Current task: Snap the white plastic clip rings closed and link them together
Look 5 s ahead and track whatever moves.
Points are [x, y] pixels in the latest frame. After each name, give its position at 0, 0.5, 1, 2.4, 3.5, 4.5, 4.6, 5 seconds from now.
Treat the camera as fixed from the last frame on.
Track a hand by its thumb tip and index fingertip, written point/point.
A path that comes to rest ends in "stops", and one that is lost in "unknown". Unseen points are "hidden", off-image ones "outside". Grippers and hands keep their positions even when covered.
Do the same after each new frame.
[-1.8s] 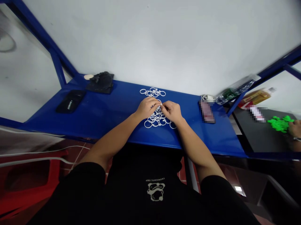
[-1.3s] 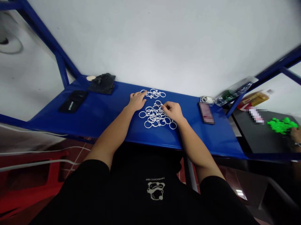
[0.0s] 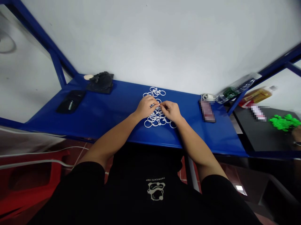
left hand: [159, 104]/[158, 106] [149, 98]/[152, 96] [150, 101]/[148, 101] [159, 107]/[160, 106] [152, 99]/[153, 97] [159, 104]/[160, 104] stops
right hand: [160, 106]/[159, 107] [164, 103]/[162, 103] [161, 105]/[160, 106] [160, 105]/[158, 103] [164, 103]/[162, 100] [160, 105]/[158, 105] stops

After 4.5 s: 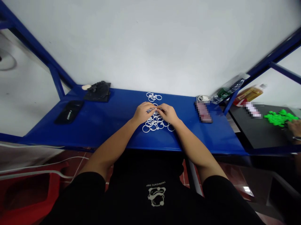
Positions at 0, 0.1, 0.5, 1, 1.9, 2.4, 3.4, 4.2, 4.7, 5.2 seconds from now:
left hand: [155, 108]/[156, 108] [155, 108]/[156, 108] [155, 109]/[156, 108] [154, 108]/[155, 108] [156, 112]/[156, 112] [153, 106]/[155, 102] [153, 106]/[154, 106] [154, 111]/[155, 110] [153, 107]/[155, 102] [155, 108]/[155, 108]
right hand: [156, 110]/[154, 109] [156, 110]/[154, 110] [156, 111]/[155, 111] [159, 108]/[157, 107] [163, 102]/[161, 103] [160, 106]/[157, 96] [164, 102]/[161, 100] [162, 107]/[160, 103] [156, 110]/[156, 104] [155, 113]/[152, 110]

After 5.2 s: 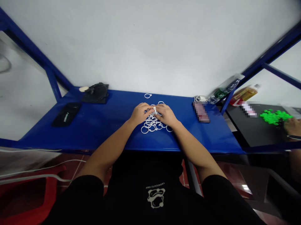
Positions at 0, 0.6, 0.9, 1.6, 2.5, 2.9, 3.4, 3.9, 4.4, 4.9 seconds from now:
left hand: [153, 109]/[153, 109] [154, 110]/[153, 110] [154, 111]/[154, 112] [152, 110]/[154, 109] [152, 110]/[152, 111] [152, 111]/[151, 113] [152, 110]/[152, 112] [151, 95]/[151, 93] [148, 102]/[149, 102] [156, 109]/[156, 109]
right hand: [154, 114]/[150, 111] [155, 111]/[153, 109] [156, 111]/[154, 112] [164, 106]/[165, 103] [154, 110]/[153, 111] [154, 111]/[153, 112] [155, 109]/[154, 111] [161, 107]/[162, 110] [159, 109]/[159, 110] [158, 110]/[156, 109]

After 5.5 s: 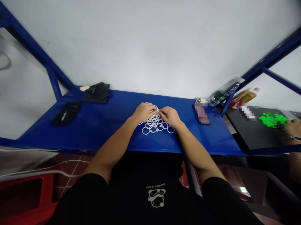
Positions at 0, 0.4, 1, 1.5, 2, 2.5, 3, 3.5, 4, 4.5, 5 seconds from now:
pile of white plastic rings: [155, 122] [155, 117] [155, 109] [157, 105] [157, 105] [157, 105] [158, 103] [158, 102] stops
white plastic clip ring: [146, 131] [146, 131] [150, 119] [153, 119] [153, 119] hidden hidden hidden hidden hidden hidden
left hand: [156, 111]/[156, 112] [154, 122]/[155, 109] [154, 115]/[151, 101] [153, 121]/[147, 122] [152, 111]/[148, 113] [153, 111]/[150, 113] [148, 109]/[147, 106] [149, 112]/[149, 106] [154, 111]/[153, 107] [157, 116]/[158, 110] [153, 112]/[151, 111]
right hand: [159, 113]/[158, 114] [155, 128]/[154, 106] [157, 115]/[159, 101] [160, 130]/[164, 126] [159, 115]/[162, 118] [162, 111]/[165, 114] [158, 118]/[157, 110] [165, 113]/[165, 110] [158, 115]/[157, 108] [159, 114]/[157, 111] [161, 112]/[160, 109]

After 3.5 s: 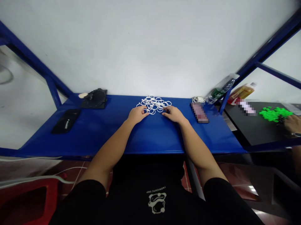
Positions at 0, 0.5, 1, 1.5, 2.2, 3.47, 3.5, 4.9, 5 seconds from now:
white plastic clip ring: hidden hidden hidden hidden hidden [165, 112] [165, 112] [156, 115] [155, 114]
left hand: [148, 114]/[147, 108] [152, 112]/[151, 109] [155, 118]/[157, 111] [151, 113]/[149, 113] [153, 115]/[153, 109] [155, 117]/[155, 113] [154, 117]/[155, 113] [155, 116]/[157, 117] [155, 116]/[157, 114]
right hand: [163, 114]/[163, 111] [157, 116]/[155, 109] [157, 115]/[155, 113] [159, 113]/[158, 111] [156, 118]/[156, 113] [169, 103]/[167, 104] [169, 102]/[167, 103] [158, 118]/[153, 117] [159, 118]/[154, 116]

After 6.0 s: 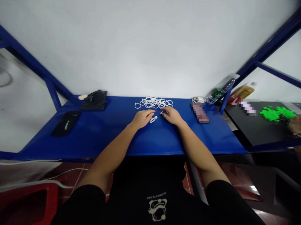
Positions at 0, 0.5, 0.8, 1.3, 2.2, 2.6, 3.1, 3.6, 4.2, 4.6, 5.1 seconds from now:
white plastic clip ring: [153, 119] [156, 126] [154, 129] stops
white plastic clip ring: [165, 112] [162, 112] [161, 114] [157, 120] [154, 123] [154, 125] [152, 127] stops
white plastic clip ring: [138, 106] [138, 106] [138, 106] [138, 106] [138, 106] [138, 106] [138, 106] [139, 108] [147, 117] [153, 119] [152, 118]
white plastic clip ring: hidden hidden hidden hidden [167, 110] [159, 113] hidden hidden [157, 118] stops
left hand: [153, 114]/[155, 112] [157, 125]/[159, 120] [156, 125]/[157, 117] [154, 118]/[155, 119] [159, 123]/[159, 118] [160, 127]/[160, 122] [154, 114]/[153, 113] [145, 110]/[143, 110] [147, 113]/[147, 113] [153, 117]/[154, 117] [151, 114]/[154, 111]
right hand: [163, 114]/[160, 110] [160, 114]/[159, 114] [160, 114]/[158, 115] [158, 118]/[155, 119] [168, 112]/[165, 107] [162, 116]/[158, 115] [162, 115]/[157, 116] [162, 114]/[157, 115] [161, 115]/[156, 113] [163, 115]/[159, 107] [164, 112]/[164, 102]

